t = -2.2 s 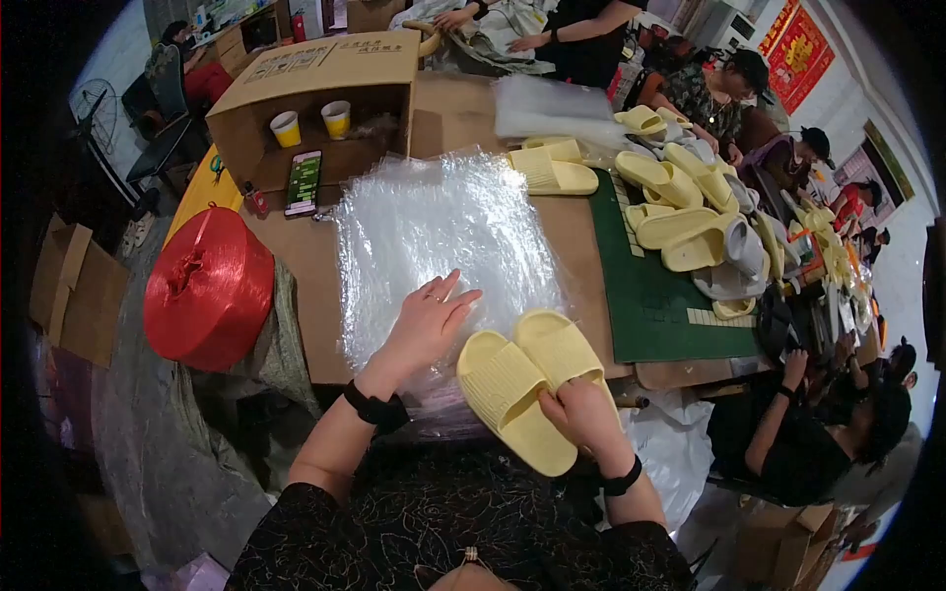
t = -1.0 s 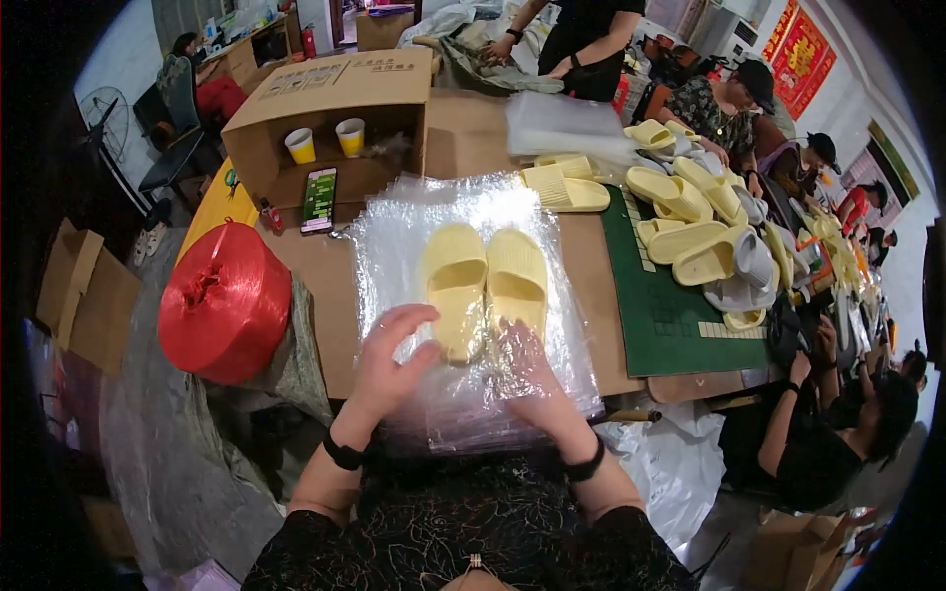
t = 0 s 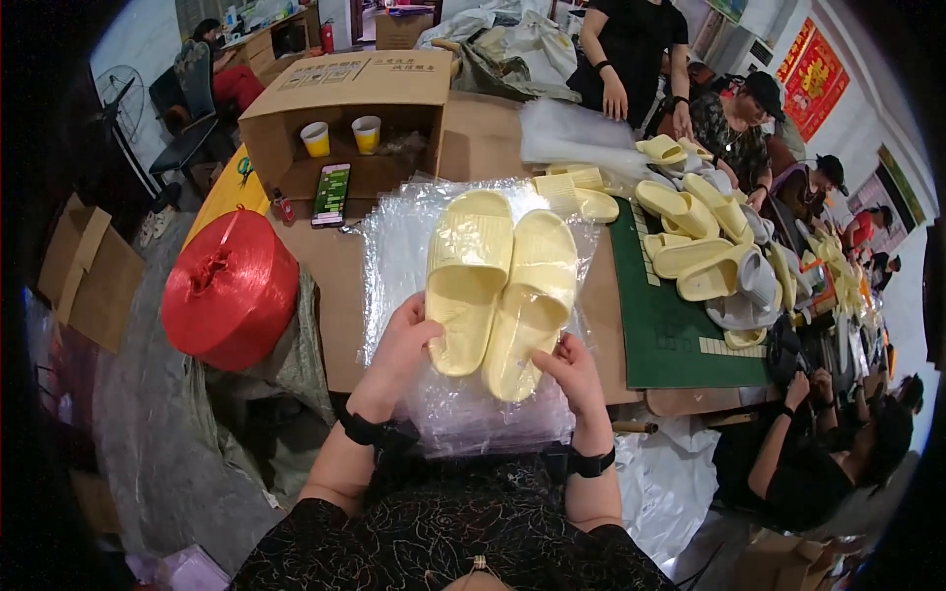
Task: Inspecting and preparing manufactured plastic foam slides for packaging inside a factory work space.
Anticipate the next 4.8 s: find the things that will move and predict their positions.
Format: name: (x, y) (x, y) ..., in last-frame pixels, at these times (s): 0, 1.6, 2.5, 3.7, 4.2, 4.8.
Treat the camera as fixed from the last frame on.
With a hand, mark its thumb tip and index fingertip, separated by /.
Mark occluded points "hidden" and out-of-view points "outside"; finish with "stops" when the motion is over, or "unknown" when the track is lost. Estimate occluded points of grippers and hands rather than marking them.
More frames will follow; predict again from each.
pair of yellow foam slides: (702, 267) (702, 267) (702, 267) (700, 218) (632, 208) (618, 255)
left hand: (443, 324)/(451, 293) (235, 396)/(229, 400) (349, 405)/(355, 377) (456, 360)/(455, 330) (461, 358)/(459, 328) (467, 357)/(465, 326)
right hand: (535, 349)/(543, 331) (497, 360)/(504, 337) (490, 362)/(506, 339) (665, 249)/(676, 240) (678, 239)/(666, 222) (651, 274)/(659, 264)

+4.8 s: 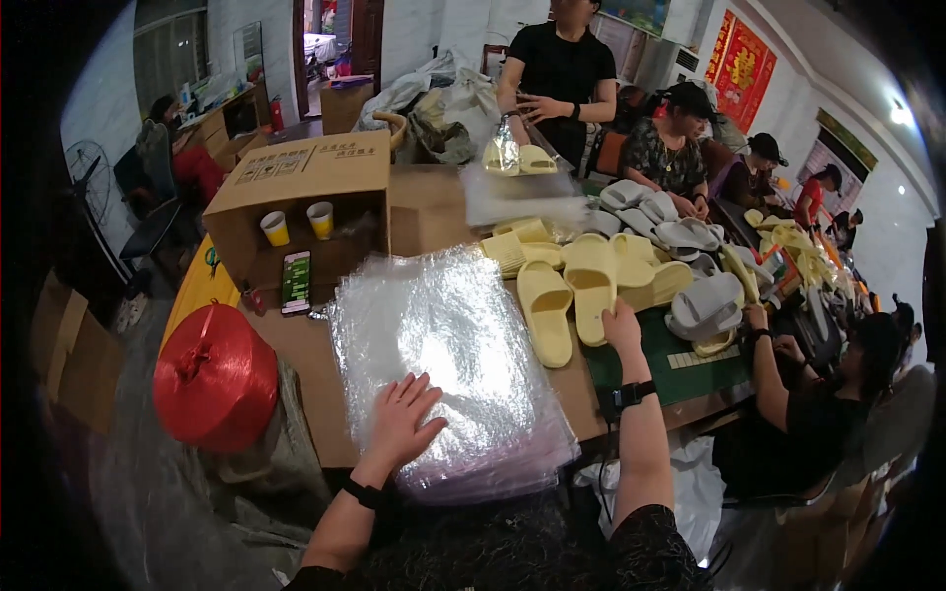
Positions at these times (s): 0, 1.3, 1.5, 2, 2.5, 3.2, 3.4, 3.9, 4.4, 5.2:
pair of yellow foam slides: (569, 298) (561, 314) (567, 301) (456, 381) (536, 358) (586, 408) (571, 423) (552, 435) (613, 414) (519, 448)
left hand: (444, 420)/(437, 392) (445, 422)/(438, 394) (440, 423)/(433, 394) (437, 422)/(432, 397) (437, 429)/(437, 386) (461, 421)/(457, 397) (451, 400)/(456, 385) (442, 390)/(449, 387) (476, 459)/(466, 403) (447, 388)/(461, 386)
right hand: (606, 308)/(612, 297) (556, 304)/(568, 304) (574, 299)/(583, 301) (450, 383)/(463, 370) (540, 353)/(550, 363) (597, 415)/(598, 403) (582, 432)/(581, 412) (567, 446)/(573, 436) (625, 422)/(630, 417) (544, 466)/(541, 446)

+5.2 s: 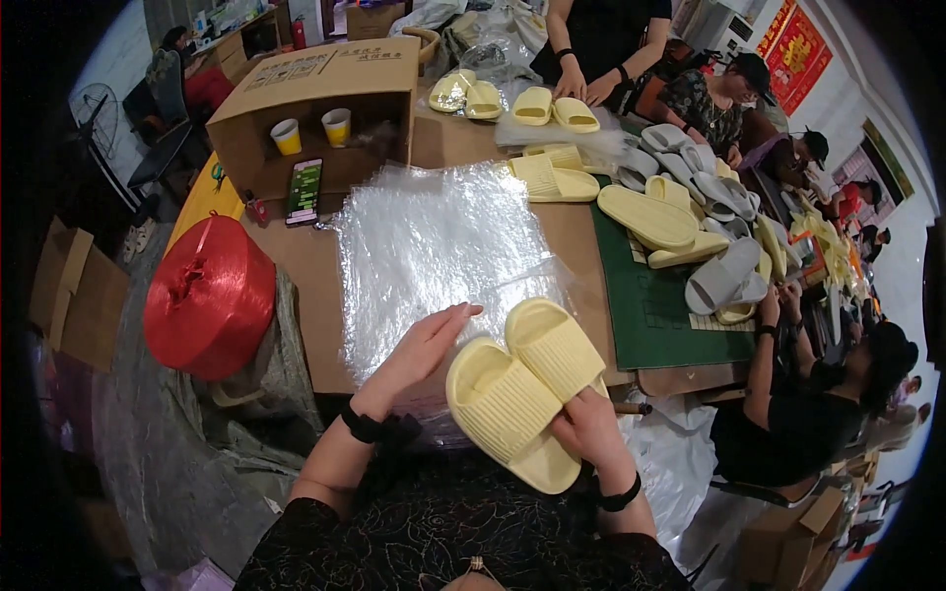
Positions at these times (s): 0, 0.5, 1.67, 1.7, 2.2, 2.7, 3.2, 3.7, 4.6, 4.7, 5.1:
pair of yellow foam slides: (529, 390) (519, 358) (475, 280) (475, 280) (476, 280) (484, 267) (438, 284) (227, 480) (261, 408) (261, 408) hidden
clear plastic bag: (452, 287) (463, 291) (469, 296) (471, 295) (474, 285) (493, 280) (442, 291) (230, 470) (261, 408) (261, 408) hidden
green woven sack: (244, 402) (244, 402) (244, 402) (244, 402) (244, 402) (244, 402) (244, 402) (244, 402) (283, 409) (273, 414) (249, 434)
left hand: (460, 314)/(476, 312) (502, 375)/(524, 348) (414, 290)/(401, 297) (420, 290)/(405, 298) (431, 316)/(423, 285) (422, 340)/(431, 312) (432, 362)/(424, 322) (220, 518)/(224, 495) (329, 411)/(338, 412) (314, 440)/(328, 446) (319, 491)/(294, 495)
right hand: (552, 414)/(553, 391) (525, 371)/(535, 367) (586, 340)/(588, 327) (571, 323)/(581, 312) (510, 343)/(561, 318) (513, 336)/(535, 301) (471, 344)/(475, 324) (477, 336)/(475, 311) (485, 343)/(487, 326) (478, 346)/(479, 327) (473, 349)/(475, 330)

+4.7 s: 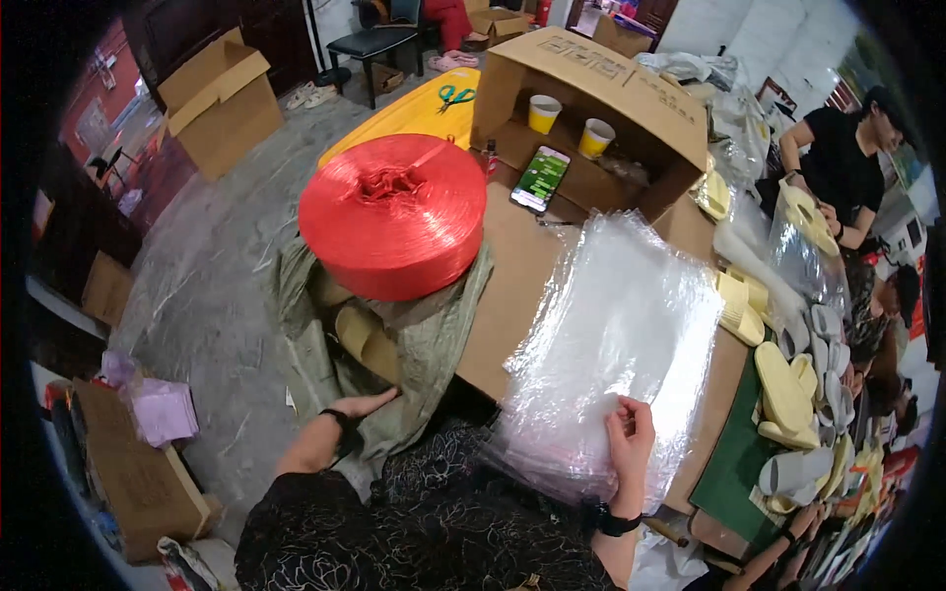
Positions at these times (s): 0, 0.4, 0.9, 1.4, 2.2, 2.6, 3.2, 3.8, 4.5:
pair of yellow foam slides: (785, 396) (785, 396) (785, 396) (778, 402) (720, 352) (639, 391) (630, 370) (659, 373) (639, 370)
green woven sack: (377, 347) (353, 360) (391, 358) stops
left hand: (392, 389)/(396, 397) (375, 442)/(342, 426) (554, 407)/(582, 369) (593, 408)/(609, 384) (595, 409)/(611, 385) (598, 378)/(612, 365) (549, 309)/(576, 311) (602, 419)/(616, 405) (581, 392)/(600, 365)
right hand: (609, 417)/(621, 401) (606, 417)/(618, 402) (702, 416)/(717, 406) (785, 405)/(795, 416) (822, 354)/(818, 320) (726, 332)/(715, 330) (642, 453)/(676, 435) (658, 394)/(695, 373) (633, 415)/(644, 399)

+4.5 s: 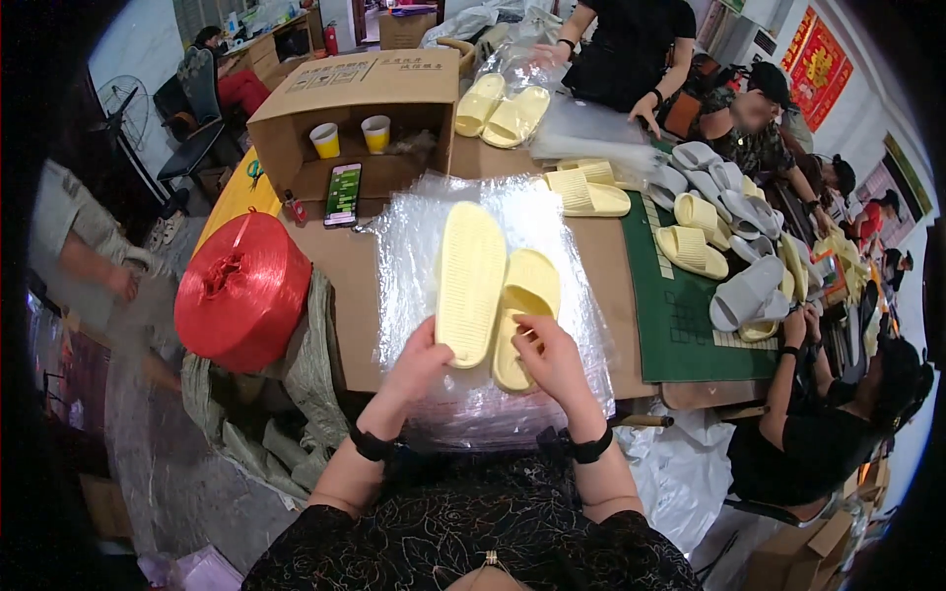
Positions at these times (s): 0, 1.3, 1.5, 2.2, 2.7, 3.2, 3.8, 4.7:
pair of yellow foam slides: (494, 298) (534, 313) (600, 317) (640, 369) (558, 377) (528, 335) (502, 293) (512, 288)
clear plastic bag: (485, 303) (485, 303) (476, 297) (487, 300) (484, 293) (499, 311) (498, 310) (506, 309)
left hand: (452, 347)/(462, 315) (464, 361)/(453, 320) (470, 366)/(457, 324) (488, 334)/(492, 320) (484, 328)/(492, 315) (513, 391)/(540, 388) (423, 329)/(418, 310) (499, 327)/(465, 299)
right hand: (516, 339)/(520, 321) (533, 298)/(548, 307) (609, 311)/(617, 321) (650, 368)/(653, 354) (565, 395)/(577, 386) (528, 340)/(542, 337) (526, 451)/(519, 405) (536, 345)/(558, 315)

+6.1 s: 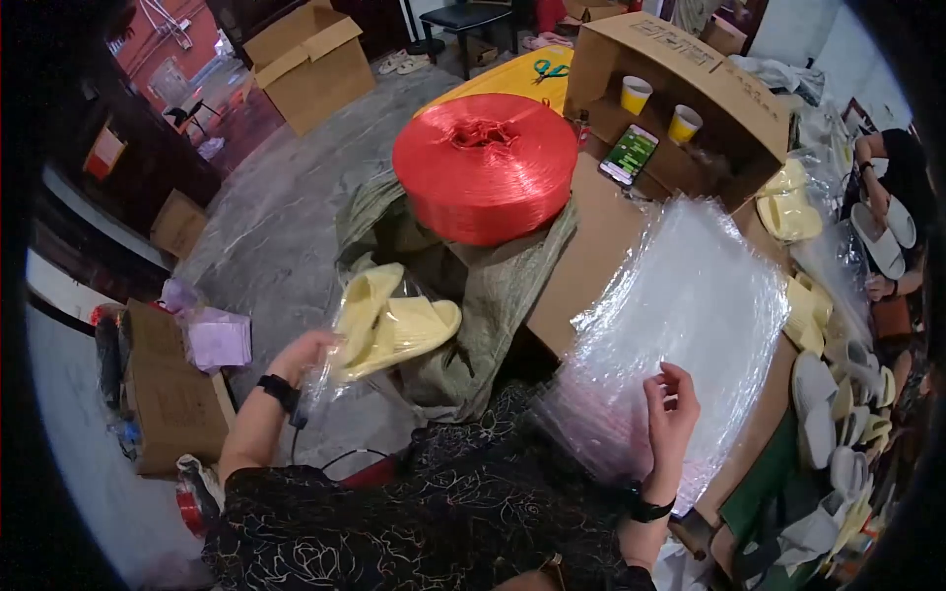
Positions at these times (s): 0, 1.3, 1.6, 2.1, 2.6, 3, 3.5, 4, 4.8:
pair of gray foam slides: (817, 406) (817, 406) (817, 406) (814, 386) (879, 375) (846, 327) (707, 314) (684, 315) (710, 330)
left hand: (343, 336)/(355, 328) (535, 321)/(543, 292) (657, 385)/(682, 365) (649, 383)/(665, 361) (650, 382)/(664, 357) (650, 383)/(664, 357) (643, 384)/(659, 362) (645, 387)/(664, 356) (629, 388)/(653, 355)
right hand: (648, 383)/(662, 368) (633, 401)/(654, 380) (677, 425)/(699, 404) (810, 426)/(821, 439) (845, 457)/(845, 443) (842, 436)/(844, 416) (702, 376)/(695, 366) (663, 330)/(703, 312) (706, 316)/(715, 336)

